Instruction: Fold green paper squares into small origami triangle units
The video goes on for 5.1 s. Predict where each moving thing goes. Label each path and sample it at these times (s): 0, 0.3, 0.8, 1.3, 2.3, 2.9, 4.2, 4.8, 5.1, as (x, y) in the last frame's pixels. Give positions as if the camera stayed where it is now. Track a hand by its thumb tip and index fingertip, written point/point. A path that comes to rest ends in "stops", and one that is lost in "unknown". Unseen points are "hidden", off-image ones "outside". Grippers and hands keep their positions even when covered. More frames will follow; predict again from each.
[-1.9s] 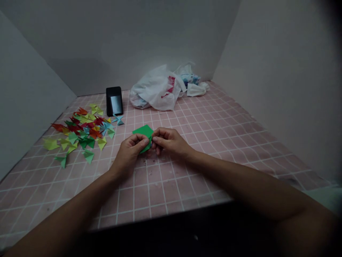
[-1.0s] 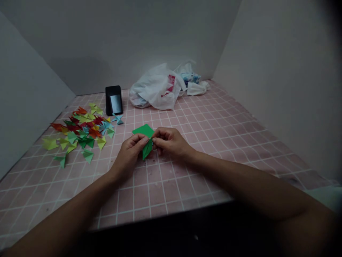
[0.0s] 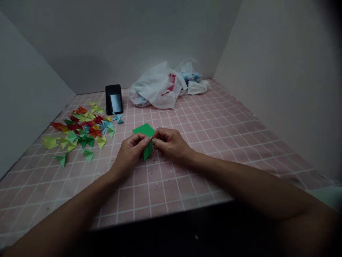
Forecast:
folded green origami paper: (148, 149) (148, 149) (148, 149) (148, 149) (150, 150) (152, 138) stops
right hand: (152, 141)/(154, 144) (152, 141)/(154, 144) (152, 141)/(153, 144) (152, 141)/(154, 144) (150, 139)/(156, 144) (153, 128)/(160, 136) (153, 130)/(159, 137) (151, 132)/(156, 139) (150, 137)/(156, 143)

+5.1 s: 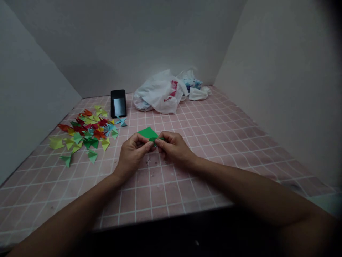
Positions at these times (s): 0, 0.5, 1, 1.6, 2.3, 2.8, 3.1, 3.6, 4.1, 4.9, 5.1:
left hand: (154, 143)/(147, 144) (157, 142)/(152, 149) (152, 137)/(148, 145) (155, 140)/(151, 152) (148, 139)/(147, 142) (152, 143)/(147, 142) (154, 144)/(150, 144) (154, 144)/(151, 146) (152, 144)/(150, 147) (150, 145)/(149, 149) (151, 146)/(152, 149)
right hand: (152, 141)/(159, 146) (152, 141)/(158, 148) (155, 137)/(160, 145) (153, 140)/(157, 148) (152, 138)/(155, 142) (153, 142)/(158, 145) (154, 143)/(158, 143) (153, 143)/(158, 144) (153, 143)/(158, 145) (149, 147)/(153, 143) (150, 145)/(152, 144)

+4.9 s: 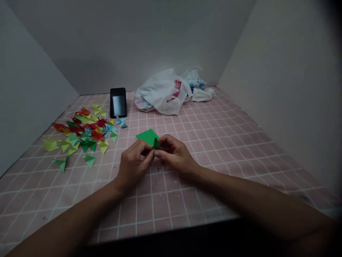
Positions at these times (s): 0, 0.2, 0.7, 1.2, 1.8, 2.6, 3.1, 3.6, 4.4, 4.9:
left hand: (153, 150)/(151, 155) (153, 151)/(154, 155) (153, 150)/(154, 152) (153, 149)/(153, 146) (155, 147)/(150, 144) (159, 151)/(154, 151) (156, 149)/(155, 148) (155, 150)/(151, 150) stops
right hand: (152, 153)/(156, 148) (153, 150)/(155, 149) (154, 152)/(154, 153) (155, 151)/(156, 156) (155, 146)/(157, 149) (156, 145)/(161, 146) (156, 148)/(155, 147) (155, 152)/(160, 152) (154, 153)/(158, 153) (156, 152)/(157, 154)

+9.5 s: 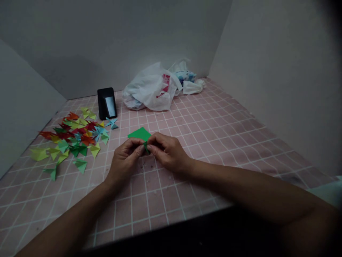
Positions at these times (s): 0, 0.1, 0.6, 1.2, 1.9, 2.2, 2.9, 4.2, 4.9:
right hand: (148, 148)/(149, 150) (147, 147)/(148, 150) (146, 147)/(148, 150) (151, 148)/(153, 152) (150, 145)/(152, 143) (154, 143)/(155, 139) (152, 149)/(153, 142) (144, 148)/(148, 148) (146, 148)/(150, 149)

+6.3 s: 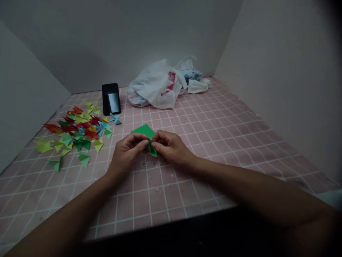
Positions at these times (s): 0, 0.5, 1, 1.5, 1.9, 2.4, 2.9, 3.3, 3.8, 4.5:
folded green origami paper: (152, 148) (152, 148) (151, 150) (151, 152) (151, 146) (145, 137) (152, 137) (151, 140) (150, 146) (150, 147)
left hand: (150, 142)/(147, 140) (150, 142)/(148, 141) (149, 144)/(147, 144) (151, 144)/(149, 143) (144, 143)/(144, 145) (143, 137)/(137, 135) (151, 143)/(144, 140) (154, 147)/(146, 144) (149, 142)/(148, 141) (151, 142)/(150, 143)
right hand: (151, 145)/(153, 147) (151, 144)/(154, 146) (151, 146)/(153, 148) (152, 147)/(153, 149) (150, 147)/(153, 143) (147, 145)/(153, 135) (150, 137)/(157, 137) (149, 142)/(155, 144) (149, 149)/(155, 150) (151, 140)/(154, 143)

